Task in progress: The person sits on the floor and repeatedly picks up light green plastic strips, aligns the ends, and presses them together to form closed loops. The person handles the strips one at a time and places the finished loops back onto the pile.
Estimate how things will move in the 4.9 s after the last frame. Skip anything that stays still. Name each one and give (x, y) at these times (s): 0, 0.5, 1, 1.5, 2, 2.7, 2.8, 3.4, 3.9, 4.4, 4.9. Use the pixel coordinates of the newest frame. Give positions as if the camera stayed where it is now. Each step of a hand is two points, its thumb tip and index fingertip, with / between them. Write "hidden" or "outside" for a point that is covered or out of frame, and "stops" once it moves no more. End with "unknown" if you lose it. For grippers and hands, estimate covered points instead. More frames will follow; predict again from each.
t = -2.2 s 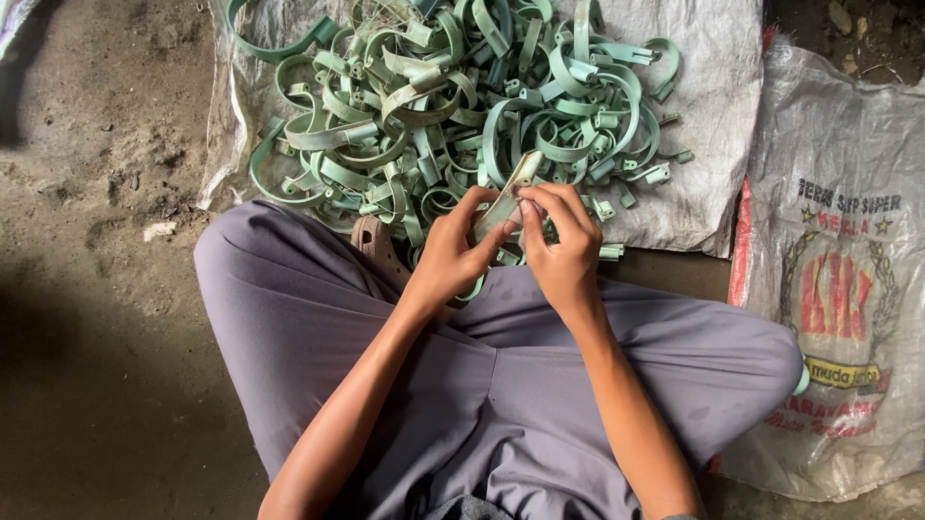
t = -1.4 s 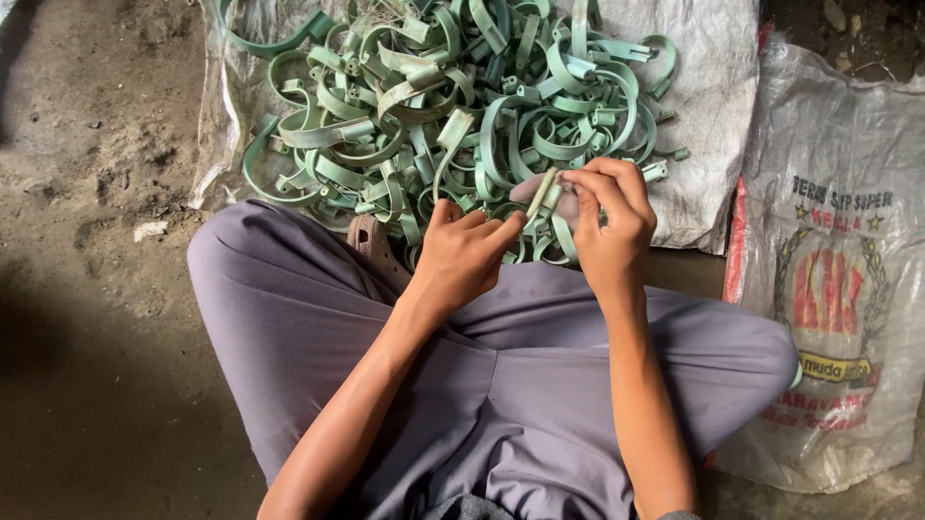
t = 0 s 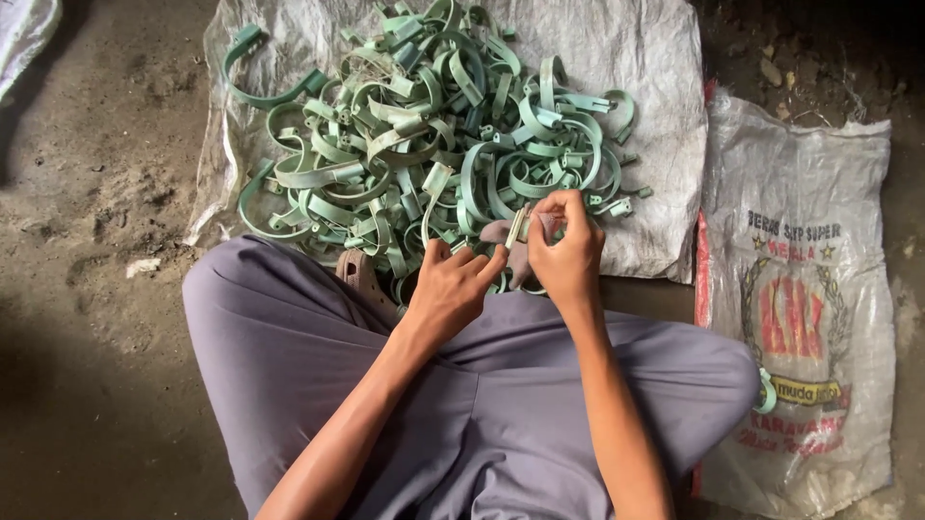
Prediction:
small pinkish-brown cloth: (512, 243) (508, 246) (500, 252) (502, 248) (504, 231) (520, 220) (517, 220) (519, 213) (519, 215) (538, 241) (511, 259)
left hand: (471, 263)/(499, 252) (473, 258)/(498, 250) (477, 260)/(497, 248) (476, 262)/(500, 251) (482, 260)/(500, 251) (486, 265)/(513, 256) (483, 265)/(510, 256) (481, 266)/(509, 257) (490, 267)/(501, 261) (480, 264)/(500, 256) (465, 261)/(494, 252)
right hand: (536, 218)/(546, 213) (534, 218)/(539, 225) (523, 236)/(524, 247) (527, 239)/(523, 251) (541, 215)/(535, 232) (544, 212)/(541, 215) (542, 215)/(538, 220) (544, 224)/(527, 239) (541, 220)/(525, 241) (551, 213)/(546, 219) (520, 235)/(512, 242)

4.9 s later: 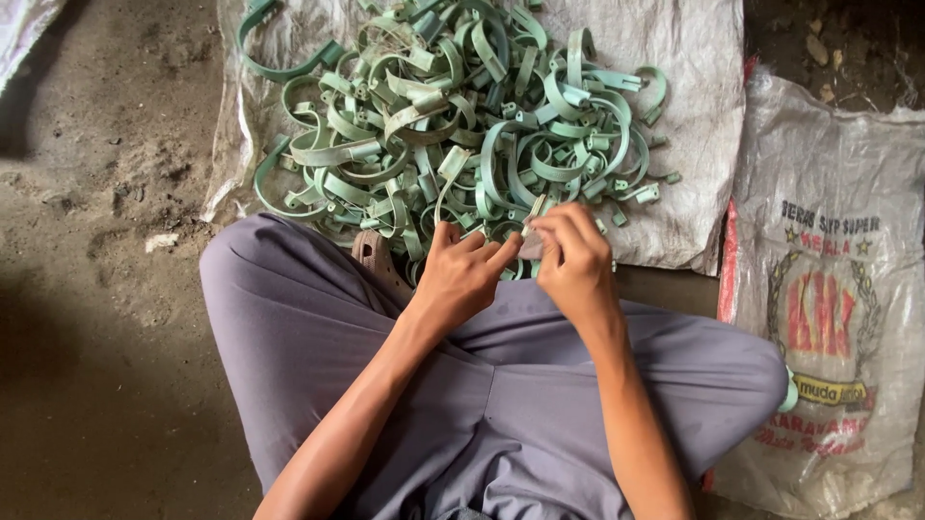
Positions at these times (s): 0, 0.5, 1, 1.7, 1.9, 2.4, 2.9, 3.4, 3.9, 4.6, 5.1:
light green curved plastic strip: (480, 233) (476, 227) (478, 229) (493, 229) (492, 230) (500, 235) (448, 225) (444, 249) (441, 250) (467, 256) (462, 261)
small pinkish-brown cloth: (532, 247) (530, 245) (528, 250) (561, 242) (562, 240) (590, 220) (570, 238) (537, 240) (538, 259) (546, 278) (509, 243)
left hand: (484, 248)/(513, 239) (495, 242)/(511, 234) (497, 246)/(511, 238) (517, 249)/(525, 237) (520, 248)/(526, 241) (512, 253)/(532, 248) (453, 216)/(466, 191) (424, 194)/(441, 185) (418, 187)/(439, 185) (470, 203)/(513, 231) (476, 220)/(512, 207)
right hand: (542, 223)/(533, 229) (540, 223)/(528, 234) (539, 227)/(524, 240) (597, 194)/(579, 203) (594, 207)/(570, 215) (623, 183)/(608, 196) (605, 187)/(603, 184) (569, 198)/(565, 199) (571, 197)/(568, 198) (586, 214)/(575, 224) (511, 229)/(506, 221)

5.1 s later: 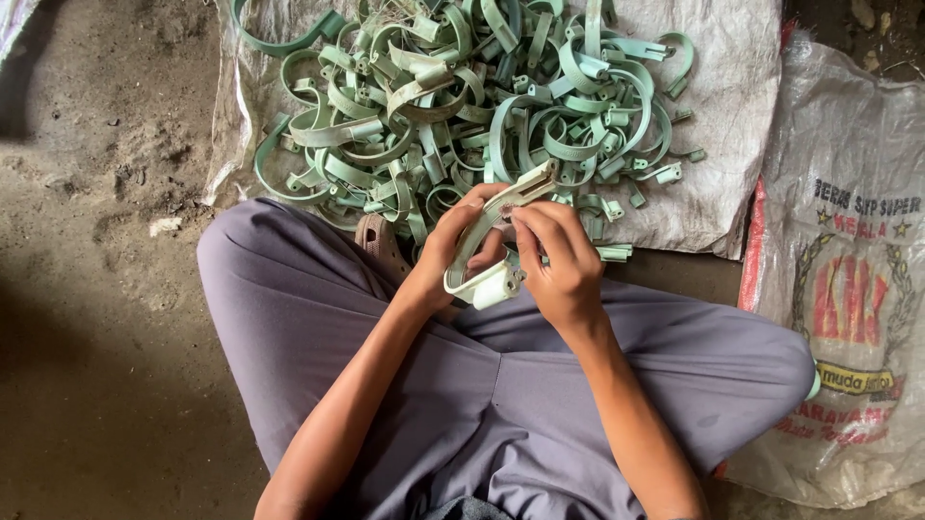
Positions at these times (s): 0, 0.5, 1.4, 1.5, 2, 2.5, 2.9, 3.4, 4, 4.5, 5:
light green curved plastic strip: (465, 248) (453, 260) (456, 251) (454, 248) (448, 252) (451, 243) (448, 240) (446, 242) (443, 244) (435, 241) (444, 245)
small pinkish-brown cloth: (515, 231) (504, 235) (501, 255) (496, 257) (481, 293) (477, 286) (491, 303) (486, 308) (492, 294) (486, 295) (494, 291)
left hand: (480, 205)/(520, 190) (459, 188)/(513, 200) (471, 190)/(515, 197) (468, 191)/(511, 195) (467, 190)/(503, 186) (461, 193)/(498, 194) (454, 189)/(490, 190) (448, 186)/(494, 191) (438, 180)/(491, 186) (438, 178)/(484, 183) (451, 185)/(492, 167)
right hand: (517, 216)/(511, 208) (502, 218)/(497, 217) (503, 210)/(495, 209) (505, 213)/(491, 208) (465, 235)/(454, 231) (474, 222)/(458, 217) (460, 233)/(448, 228) (442, 262)/(432, 254) (458, 238)/(446, 228) (438, 267)/(424, 253) (455, 253)/(446, 241)

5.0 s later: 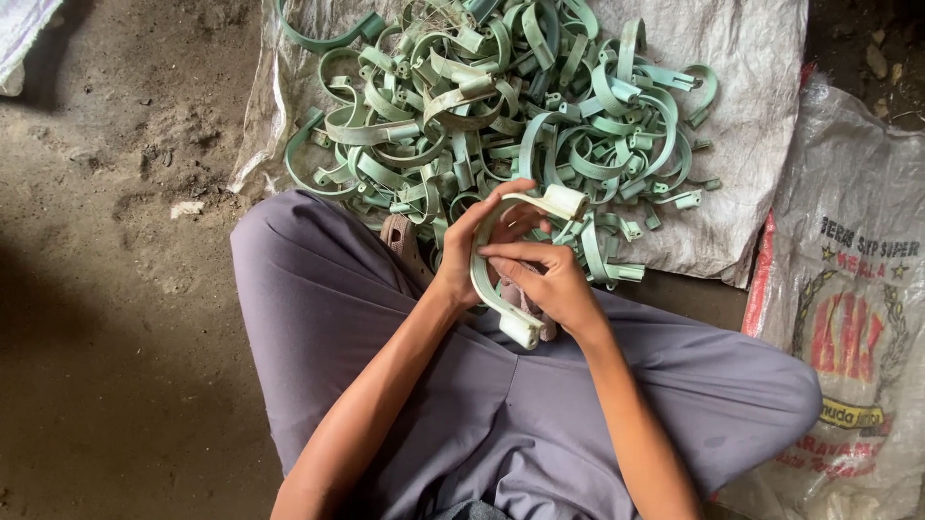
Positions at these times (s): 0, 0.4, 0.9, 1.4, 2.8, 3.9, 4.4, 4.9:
light green curved plastic strip: (478, 254) (544, 223) (543, 232) (542, 234) (549, 221) (545, 211) (556, 221) (542, 226)
small pinkish-brown cloth: (526, 303) (643, 263) (570, 283) (571, 282) hidden (618, 249) (619, 243) (559, 280)
left hand: (492, 197)/(531, 183) (561, 246)/(563, 180) (554, 246)/(554, 176) (558, 246)/(562, 178) (546, 241)/(562, 174) (555, 220)/(557, 187) (564, 235)/(571, 196) (551, 234)/(560, 201)
right hand: (491, 264)/(482, 251) (661, 206)/(657, 193) (582, 230)/(567, 217) (584, 224)/(568, 223) (591, 238)/(545, 232) (625, 202)/(622, 198) (608, 211)/(605, 203) (577, 218)/(564, 203)

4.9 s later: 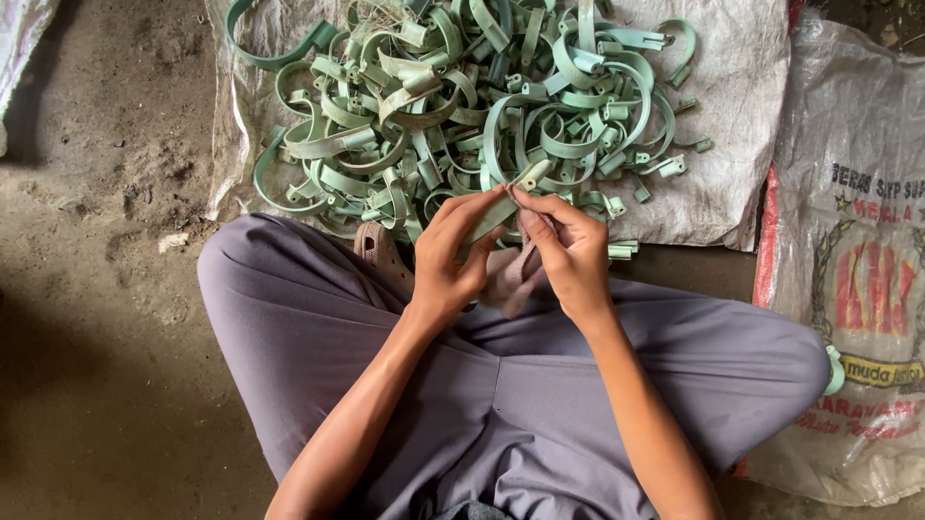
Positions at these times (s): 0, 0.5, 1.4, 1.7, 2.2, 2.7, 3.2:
light green curved plastic strip: (490, 220) (490, 218) (485, 220) (492, 217) (504, 219) (498, 201) (505, 214)
small pinkish-brown cloth: (513, 274) (530, 267) (518, 274) (518, 276) (532, 262) (546, 253) (546, 232)
left hand: (502, 226)/(503, 192) (500, 223)/(501, 188) (503, 230)/(502, 185) (504, 230)/(495, 174) (509, 239)/(493, 166) (501, 221)/(496, 191) (511, 229)/(507, 199)
right hand: (524, 207)/(510, 193) (520, 216)/(506, 209) (503, 227)/(489, 216) (504, 225)/(487, 217) (525, 212)/(509, 183) (563, 188)/(552, 175) (545, 194)/(536, 193)

